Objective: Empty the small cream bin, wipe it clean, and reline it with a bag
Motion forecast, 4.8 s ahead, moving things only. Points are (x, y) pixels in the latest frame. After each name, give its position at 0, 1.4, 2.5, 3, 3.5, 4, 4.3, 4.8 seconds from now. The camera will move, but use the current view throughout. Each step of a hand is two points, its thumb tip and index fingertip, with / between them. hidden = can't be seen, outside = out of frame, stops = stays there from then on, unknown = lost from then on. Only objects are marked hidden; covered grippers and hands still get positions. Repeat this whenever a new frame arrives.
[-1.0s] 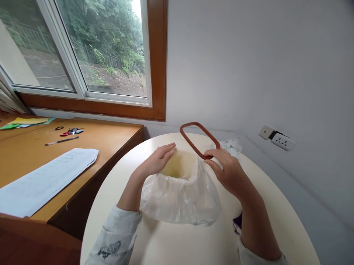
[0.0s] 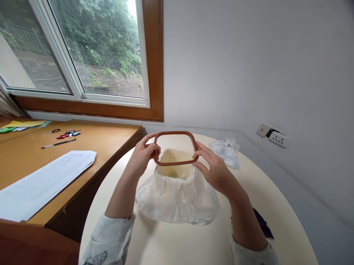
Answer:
brown bin rim ring: (176, 148) (179, 159) (178, 163) (177, 163) stops
left hand: (159, 147)/(160, 134) (164, 152)/(156, 166) (163, 159)/(156, 169) (163, 161)/(154, 168) (170, 173)/(173, 147) (173, 175)/(178, 152) stops
right hand: (198, 162)/(194, 163) (200, 157)/(192, 149) (200, 161)/(189, 154) (199, 159)/(186, 155) (186, 169)/(189, 147) (185, 172)/(189, 149) unknown

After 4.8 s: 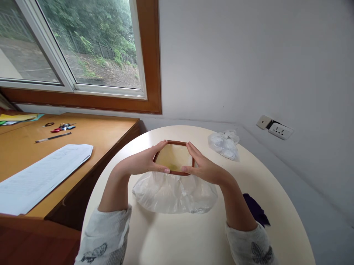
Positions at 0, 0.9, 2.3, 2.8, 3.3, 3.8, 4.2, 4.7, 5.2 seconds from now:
brown bin rim ring: (174, 158) (174, 157) (176, 148) (203, 137) (213, 132) (184, 143) (178, 138) (166, 132) (158, 129)
small cream bin: (174, 175) (174, 175) (176, 160) (197, 152) (204, 148) (182, 160) (177, 156) (170, 150) (164, 146)
translucent white liner bag: (175, 191) (175, 191) (176, 171) (192, 159) (197, 156) (177, 172) (174, 165) (169, 159) (167, 154)
left hand: (171, 168)/(176, 144) (168, 168)/(171, 142) (168, 167)/(165, 170) (170, 160)/(167, 162) (166, 155)/(163, 150) (178, 156)/(174, 155) (172, 150)/(168, 150) (161, 142)/(157, 144) (156, 140)/(152, 140)
right hand: (183, 167)/(189, 143) (187, 159)/(188, 143) (189, 159)/(189, 157) (201, 146)/(202, 147) (211, 144)/(211, 143) (188, 156)/(187, 153) (202, 149)/(198, 149) (195, 172)/(188, 171) (193, 168)/(190, 169)

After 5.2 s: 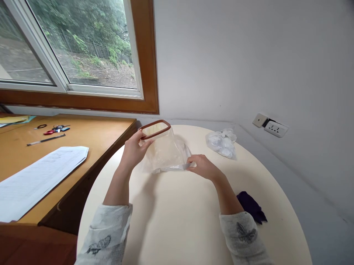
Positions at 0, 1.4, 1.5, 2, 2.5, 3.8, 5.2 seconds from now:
brown bin rim ring: (154, 130) (161, 133) (161, 132) (165, 128) (175, 121) stops
small cream bin: (161, 146) (163, 149) (162, 149) (167, 142) (175, 133) (174, 136) (174, 136)
translucent white liner bag: (164, 155) (165, 158) (164, 157) (166, 150) (174, 140) (171, 143) (171, 143)
purple cloth: (251, 207) (251, 207) (251, 207) (251, 207) (248, 203) (187, 191) (198, 191)
left hand: (153, 140)/(149, 141) (155, 144)/(156, 139) (154, 143)/(154, 136) (169, 146)/(156, 135) (177, 140)/(163, 131) (184, 181)/(183, 180) unknown
right hand: (191, 168)/(188, 168) (192, 155)/(188, 152) (190, 157)/(186, 158) (192, 189)/(189, 194) (247, 206)/(243, 197) (193, 179)/(188, 177) (215, 174)/(214, 177)

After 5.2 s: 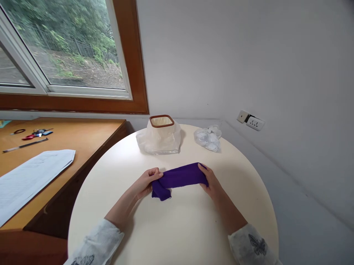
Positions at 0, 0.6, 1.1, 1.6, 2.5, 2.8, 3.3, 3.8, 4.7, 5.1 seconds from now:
purple cloth: (178, 177) (183, 173) (187, 173) (189, 179) (168, 181) (171, 180) stops
right hand: (198, 164)/(198, 167) (211, 161)/(210, 162) (214, 163)/(211, 164) (217, 168)/(218, 170) (177, 166)/(174, 169) (185, 172)/(183, 171) (185, 174)/(184, 170) (182, 175)/(181, 171) (185, 172)/(185, 172) (187, 173)/(187, 168)

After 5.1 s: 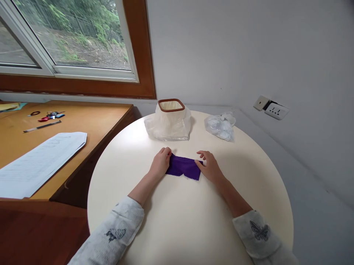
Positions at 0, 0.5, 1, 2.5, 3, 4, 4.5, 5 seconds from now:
purple cloth: (184, 166) (185, 165) (191, 164) (192, 165) (189, 166) (197, 162) (196, 161) (205, 157)
left hand: (168, 155)/(171, 156) (170, 156)/(173, 158) (186, 171)/(186, 159) (181, 171)/(185, 162) (177, 163)/(179, 160) (173, 161)/(177, 161) stops
right hand: (198, 161)/(197, 155) (200, 172)/(199, 172) (208, 167)/(205, 167) (205, 161)/(205, 157) (203, 163)/(207, 168) (194, 161)/(196, 162) (194, 161)/(194, 160) (197, 161)/(198, 152)

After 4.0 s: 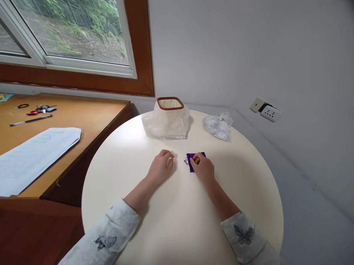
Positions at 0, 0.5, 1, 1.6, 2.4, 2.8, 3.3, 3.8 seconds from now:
purple cloth: (195, 160) (194, 160) (202, 156) (194, 150) (201, 138) stops
left hand: (172, 159)/(175, 159) (171, 159)/(175, 159) (171, 159)/(174, 159) (170, 157)/(173, 158) (162, 158)/(166, 158) (164, 166)/(167, 162) (173, 177)/(173, 160) (173, 176)/(172, 160)
right hand: (192, 159)/(194, 161) (192, 159)/(191, 159) (194, 160)/(196, 151) (189, 158)/(190, 150) (201, 148)/(198, 144) (202, 170)/(200, 171) (193, 176)/(192, 162) unknown

